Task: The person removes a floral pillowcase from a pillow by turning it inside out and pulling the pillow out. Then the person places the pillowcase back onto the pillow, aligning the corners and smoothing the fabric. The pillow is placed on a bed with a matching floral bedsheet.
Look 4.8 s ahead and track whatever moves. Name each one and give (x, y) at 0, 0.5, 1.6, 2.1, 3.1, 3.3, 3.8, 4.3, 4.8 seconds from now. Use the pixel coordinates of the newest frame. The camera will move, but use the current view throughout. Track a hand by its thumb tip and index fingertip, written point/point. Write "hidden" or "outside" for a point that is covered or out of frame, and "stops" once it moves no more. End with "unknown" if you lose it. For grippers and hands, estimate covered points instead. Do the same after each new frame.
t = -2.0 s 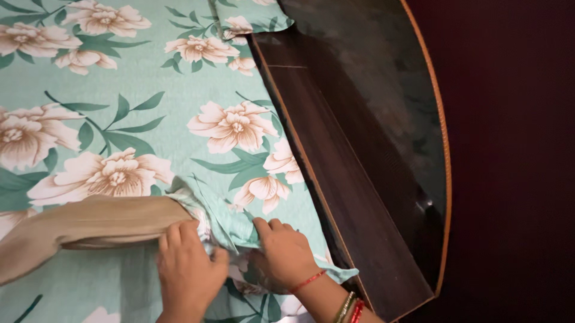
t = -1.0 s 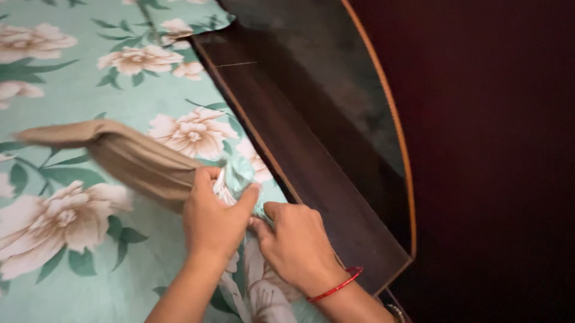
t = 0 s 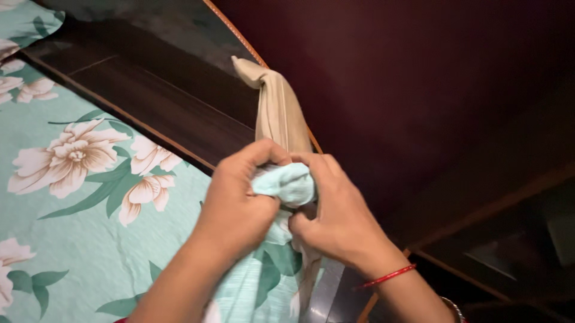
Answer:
tan pillow: (280, 117) (305, 143) (311, 163) (313, 162) (318, 164) (318, 165) (320, 162) (315, 158) (340, 74)
mint floral pillowcase: (270, 242) (297, 217) (311, 232) (321, 245) (330, 247) (335, 256) (338, 248) (345, 239) (352, 174)
left hand: (270, 198)/(288, 172) (270, 186)/(279, 173) (301, 222)/(301, 208) (330, 224)/(336, 210) (329, 225)/(335, 205) (345, 228)/(347, 210) (350, 221)/(352, 211) (352, 214)/(346, 199) (339, 133)/(330, 113)
right hand: (291, 216)/(292, 159) (293, 197)/(309, 184) (317, 215)/(328, 207) (342, 231)/(340, 214) (363, 234)/(374, 216) (361, 236)/(371, 235) (361, 231)/(376, 225) (372, 218)/(378, 207) (355, 122)/(361, 102)

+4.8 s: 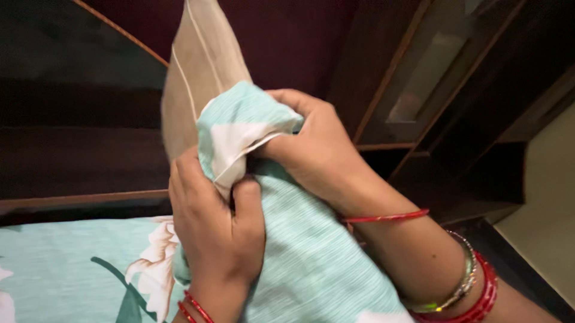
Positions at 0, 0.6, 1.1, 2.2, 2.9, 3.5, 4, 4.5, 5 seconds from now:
tan pillow: (199, 81) (221, 96) (240, 126) (269, 185) (275, 197) (273, 203) (279, 204) (280, 212) (273, 216)
mint floral pillowcase: (292, 224) (269, 243) (289, 269) (295, 319) outside outside outside outside outside
left hand: (247, 177)/(215, 149) (243, 186)/(225, 172) (259, 221)/(243, 189) (279, 276)/(265, 269) (267, 289)/(248, 269) (241, 294)/(212, 283) (238, 284)/(212, 282) (233, 302)/(223, 295) (228, 319)/(215, 307)
right hand: (257, 147)/(248, 111) (251, 175)/(254, 148) (260, 193)/(273, 162) (318, 268)/(317, 241) (280, 293)/(277, 272) (253, 302)/(265, 281) (246, 308)/(263, 274) (248, 302)/(272, 281) (264, 301)/(285, 289)

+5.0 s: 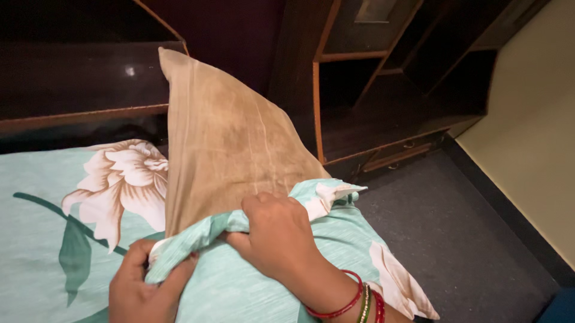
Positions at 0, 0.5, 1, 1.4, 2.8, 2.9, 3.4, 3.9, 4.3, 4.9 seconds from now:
tan pillow: (232, 151) (239, 145) (238, 147) (249, 151) (262, 154) (260, 156) (232, 130) (236, 122) (278, 136) (353, 161)
mint floral pillowcase: (256, 274) (261, 271) (271, 268) (277, 267) (301, 245) (301, 246) (283, 196) (274, 183) (263, 119) outside
left hand: (196, 257)/(181, 248) (230, 243)/(210, 229) (241, 235)/(227, 215) (255, 224)/(248, 205) (295, 284)/(291, 191) (306, 272)/(297, 190) (279, 196)/(256, 158) (243, 162)/(219, 138) (189, 33)/outside outside
right hand: (230, 235)/(252, 221) (238, 233)/(259, 214) (251, 228)/(269, 220) (261, 223)/(278, 216) (300, 217)/(306, 202) (297, 224)/(306, 201) (308, 173)/(304, 150) (306, 146)/(309, 147) (316, 58)/(318, 85) outside

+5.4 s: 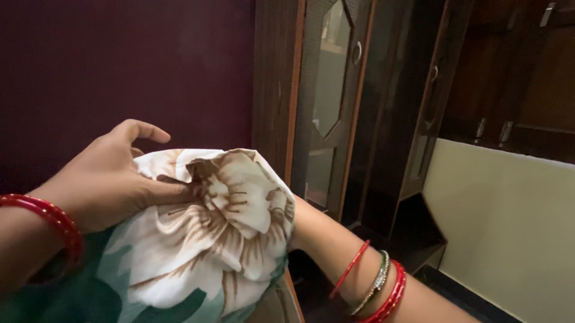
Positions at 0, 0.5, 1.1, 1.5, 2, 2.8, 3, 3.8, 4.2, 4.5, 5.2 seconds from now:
tan pillow: (280, 303) (270, 286) (239, 286) (221, 286) (213, 287) (206, 316) outside outside (241, 203) outside outside
mint floral pillowcase: (193, 242) (175, 227) (121, 230) (149, 234) (154, 231) (139, 246) (127, 262) (106, 285) (97, 311) (102, 305) (92, 315)
left hand: (193, 192)/(155, 146) (169, 179)/(132, 134) (183, 161)/(149, 160) (191, 171)/(172, 160) (181, 165)/(166, 144) (158, 199)/(115, 178) (158, 190)/(140, 165) (93, 261)/(34, 238) (95, 271)/(64, 236) (79, 282)/(45, 252) (20, 256)/(47, 214)
right hand: (226, 182)/(209, 193) (217, 217)/(208, 201) (168, 241)/(168, 216) (187, 221)/(185, 197) (209, 165)/(205, 178) (211, 184)/(208, 139) (176, 208)/(149, 131) (141, 246)/(138, 203) (114, 270)/(115, 219) (136, 271)/(134, 223) (121, 262)/(97, 229)

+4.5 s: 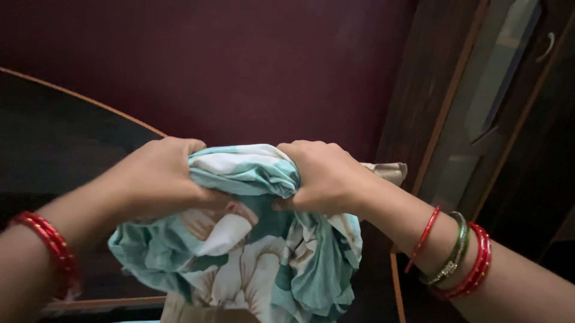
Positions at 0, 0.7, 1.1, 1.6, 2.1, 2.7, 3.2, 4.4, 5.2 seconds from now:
tan pillow: (211, 312) (214, 317) (220, 213) (202, 285) (207, 278) (221, 225) (234, 235) (209, 241) hidden
mint floral pillowcase: (247, 233) (241, 238) (230, 241) (260, 223) (275, 218) (312, 197) (336, 186) (269, 137) (167, 120)
left hand: (233, 211)/(212, 182) (200, 181)/(216, 152) (229, 178)/(234, 177) (231, 140)/(249, 146) (269, 155)/(278, 166) (317, 116)/(305, 93) (321, 76)/(323, 76) outside/(260, 7) outside
right hand: (273, 213)/(272, 171) (261, 202)/(246, 171) (239, 198)/(234, 163) (263, 169)/(249, 130) (288, 153)/(285, 153) (316, 61)/(303, 63) (329, 54)/(340, 48) (292, 49)/(283, 43) (198, 42)/(194, 62)

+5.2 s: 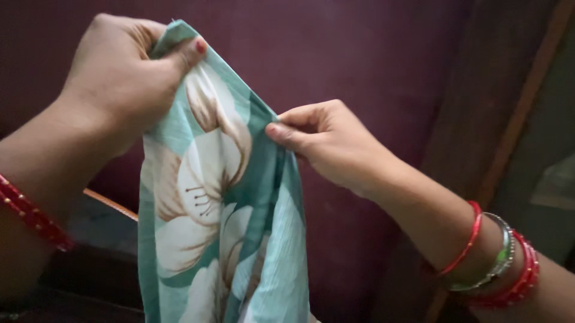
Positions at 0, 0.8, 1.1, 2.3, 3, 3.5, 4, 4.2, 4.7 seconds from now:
tan pillow: hidden hidden hidden (299, 301) (300, 308) (300, 313) (289, 304) (285, 298) (287, 296)
mint floral pillowcase: (223, 188) (217, 193) (225, 193) (204, 193) (236, 236) (219, 222) (206, 227) (197, 213) (189, 212)
left hand: (206, 45)/(205, 72) (171, 66)/(167, 83) (207, 84)/(205, 101) (191, 80)/(184, 101) (246, 159)/(239, 168) (220, 112)/(233, 136) (240, 112)/(225, 141) (228, 92)/(230, 123) (207, 88)/(211, 128)
right hand: (265, 128)/(256, 142) (269, 138)/(276, 140) (267, 107)/(263, 111) (259, 140)/(251, 143) (258, 124)/(245, 127) (239, 177)/(239, 169) (237, 212)/(251, 199) (220, 207)/(219, 191) (262, 167)/(261, 154)

